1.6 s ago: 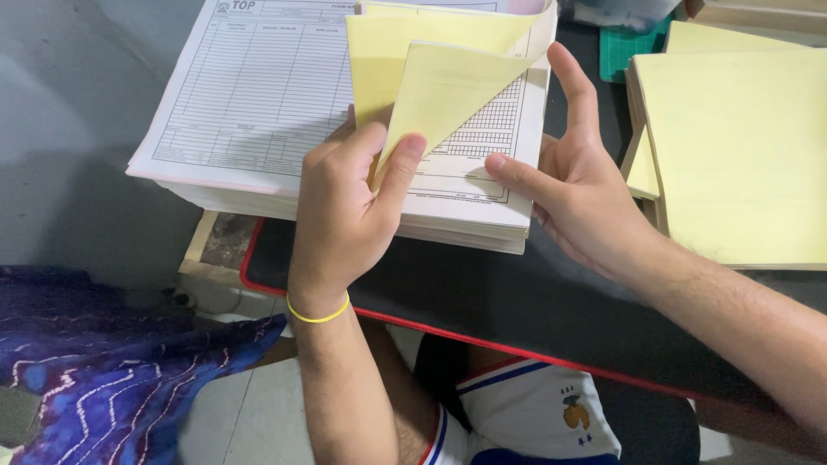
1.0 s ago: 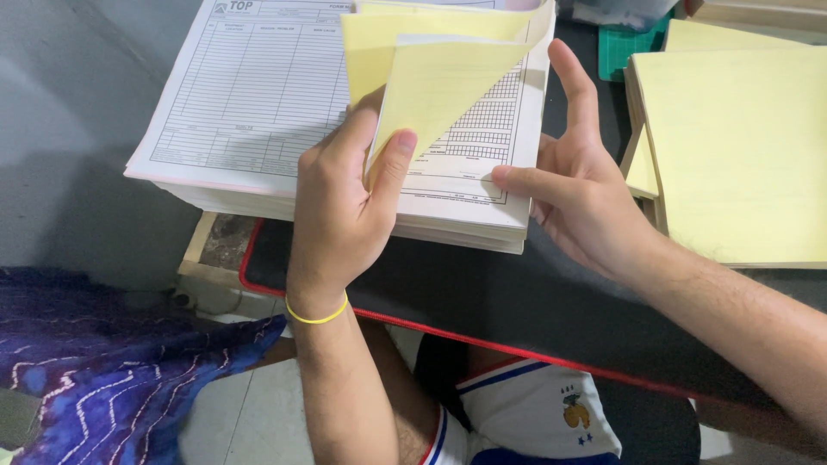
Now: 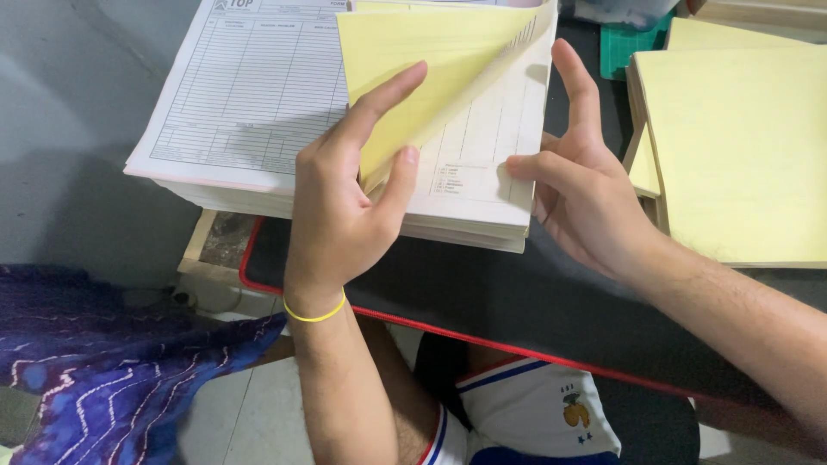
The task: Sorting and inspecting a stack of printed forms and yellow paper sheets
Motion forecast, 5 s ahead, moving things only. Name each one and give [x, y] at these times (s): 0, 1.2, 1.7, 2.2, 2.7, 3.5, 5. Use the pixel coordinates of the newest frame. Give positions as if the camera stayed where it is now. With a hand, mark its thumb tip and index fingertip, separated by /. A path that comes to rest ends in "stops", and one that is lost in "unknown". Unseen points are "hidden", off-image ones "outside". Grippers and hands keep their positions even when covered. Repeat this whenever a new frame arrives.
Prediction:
left hand: [406, 145]/[417, 74] [396, 128]/[425, 82] [401, 128]/[403, 58] [407, 137]/[399, 118] [412, 128]/[405, 137] [431, 146]/[414, 144] [415, 130]/[388, 131]
right hand: [515, 164]/[560, 47] [503, 173]/[559, 44] [501, 171]/[555, 46] [502, 170]/[555, 46] [501, 161]/[499, 119] [537, 110]/[483, 102] [548, 133]/[512, 140]

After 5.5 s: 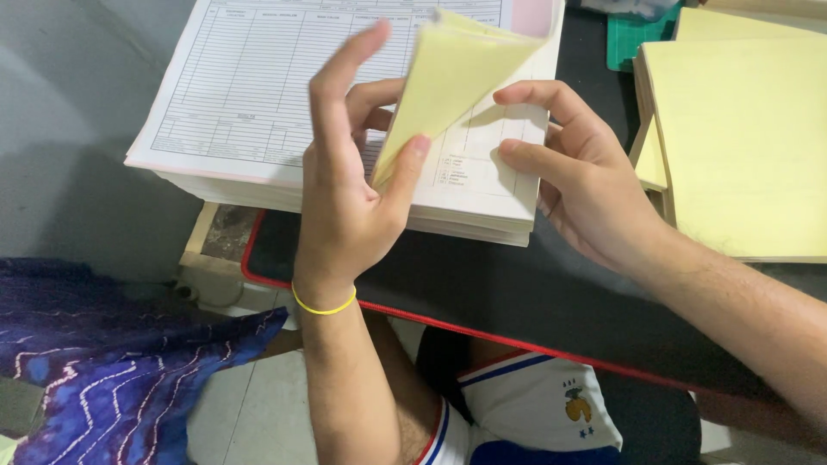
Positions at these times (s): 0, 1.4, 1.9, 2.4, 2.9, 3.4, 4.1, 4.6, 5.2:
bundle of white, pink and yellow maintenance report forms: [355, 75] [348, 75] [349, 66] [277, 73] [498, 316] [570, 373] [799, 341] [786, 324] [764, 378]
left hand: [418, 131]/[379, 48] [406, 121]/[406, 84] [402, 117]/[388, 63] [357, 103]/outside [579, 425]/[651, 433] [375, 389]/[379, 331] [504, 425]/[430, 361] [469, 360]/[415, 290] [771, 387]/outside
right hand: [507, 145]/[502, 103] [514, 162]/[551, 38] [515, 163]/[550, 37] [573, 92]/[525, 29] [670, 319]/[638, 263] [734, 369]/[705, 311] outside outside outside

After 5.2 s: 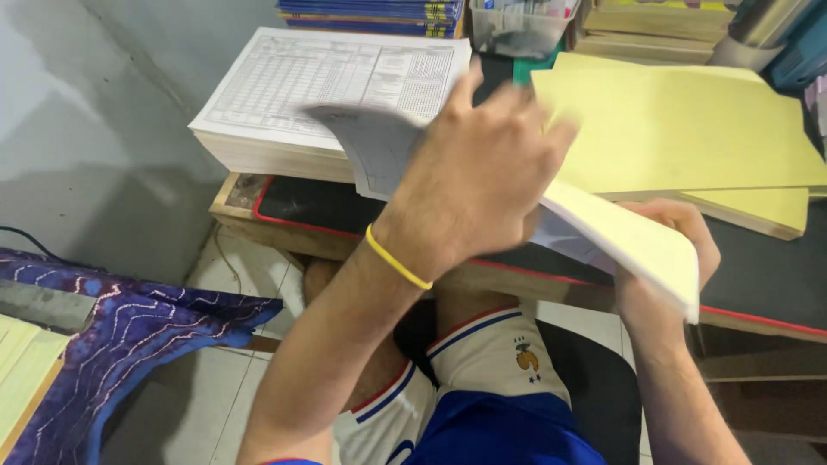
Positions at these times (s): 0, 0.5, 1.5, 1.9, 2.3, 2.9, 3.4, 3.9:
bundle of white, pink and yellow maintenance report forms: [549, 207] [611, 89] [558, 83] [557, 79] [554, 104] [544, 329] [555, 325] [553, 316]
left hand: [526, 183]/[556, 138] [502, 58]/[490, 81] [451, 154]/[423, 124] [443, 149]/[428, 112] [419, 181]/[390, 160] [462, 371]/[456, 389] [507, 374]/[519, 374] [434, 321]/[412, 288]
right hand: [617, 223]/[633, 215] [651, 154]/[667, 113] [605, 158]/[642, 109] [601, 159]/[634, 104] [580, 156]/[629, 123] [642, 256]/[617, 230] [636, 306]/[634, 282] [637, 301]/[631, 290]

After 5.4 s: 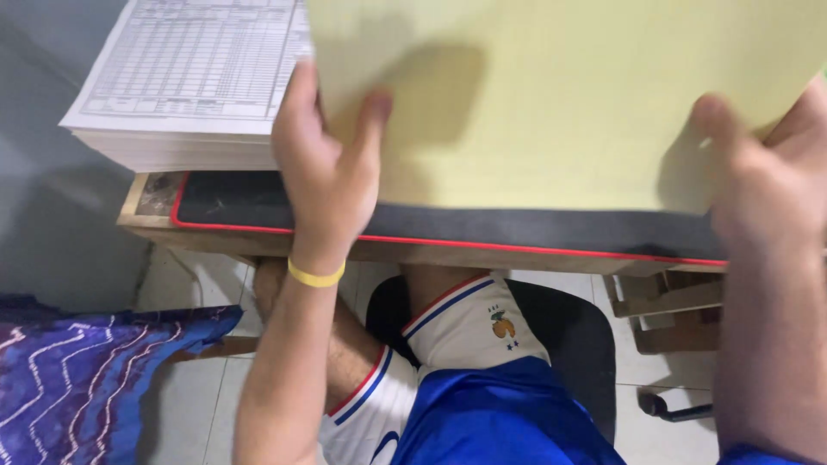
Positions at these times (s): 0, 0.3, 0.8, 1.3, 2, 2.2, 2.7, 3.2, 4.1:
bundle of white, pink and yellow maintenance report forms: [549, 84] [661, 42] [653, 62] [640, 60] [629, 61] [625, 67] [632, 65] [628, 64] [622, 65]
left hand: [383, 86]/[362, 67] outside [531, 37]/[513, 39] [526, 47]/[507, 43] [515, 47]/[504, 38] [518, 44]/[505, 34] [518, 47]/[504, 40] [527, 51]/[504, 48] [483, 45]/[482, 44]
right hand: [707, 106]/[727, 63] [794, 40]/[804, 31] [761, 72]/outside [754, 69]/outside [726, 167]/[778, 95] [727, 165]/[770, 97] [719, 159]/[748, 107] [662, 143]/[677, 127] [663, 136]/[672, 131]

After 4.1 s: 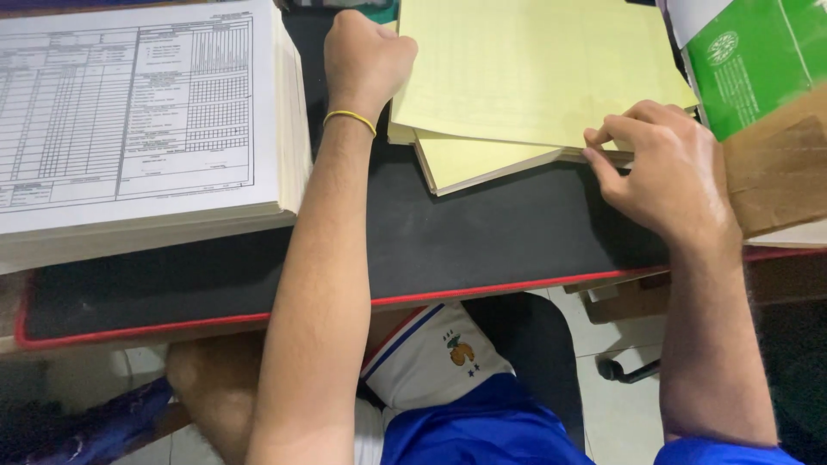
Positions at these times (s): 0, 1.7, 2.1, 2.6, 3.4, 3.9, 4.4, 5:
batch of white grid forms with pink and yellow copies: [90, 116] [90, 116] [100, 117] [80, 103] [102, 99] [110, 101] [106, 106] [113, 114]
left hand: [384, 64]/[381, 65] [245, 218]/[183, 183] [189, 171]/[174, 179] [141, 160]/[149, 189] [246, 171]/[164, 103] [264, 176]/[190, 122] [215, 150]/[162, 103] [206, 143]/[159, 101]

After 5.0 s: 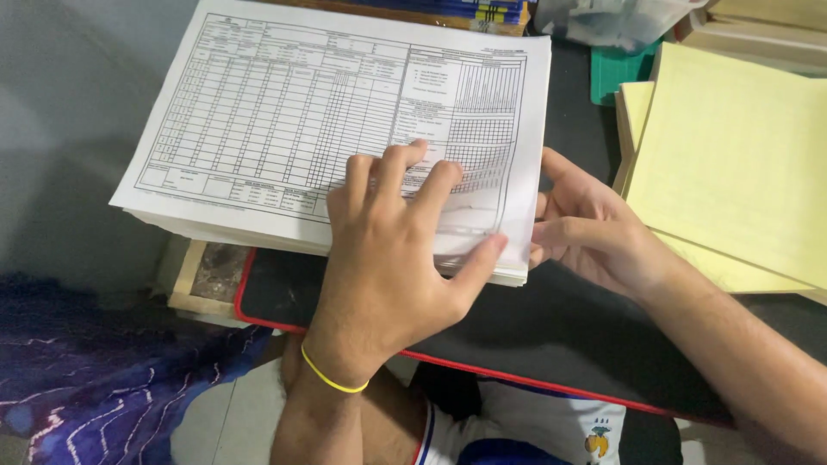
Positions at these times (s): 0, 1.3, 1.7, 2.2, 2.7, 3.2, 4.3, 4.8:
left hand: [494, 243]/[457, 183] [462, 235]/[448, 154] [390, 244]/[437, 150] [386, 246]/[412, 138] [398, 214]/[423, 164] [472, 258]/[448, 163] [397, 253]/[427, 155] [380, 241]/[410, 146]

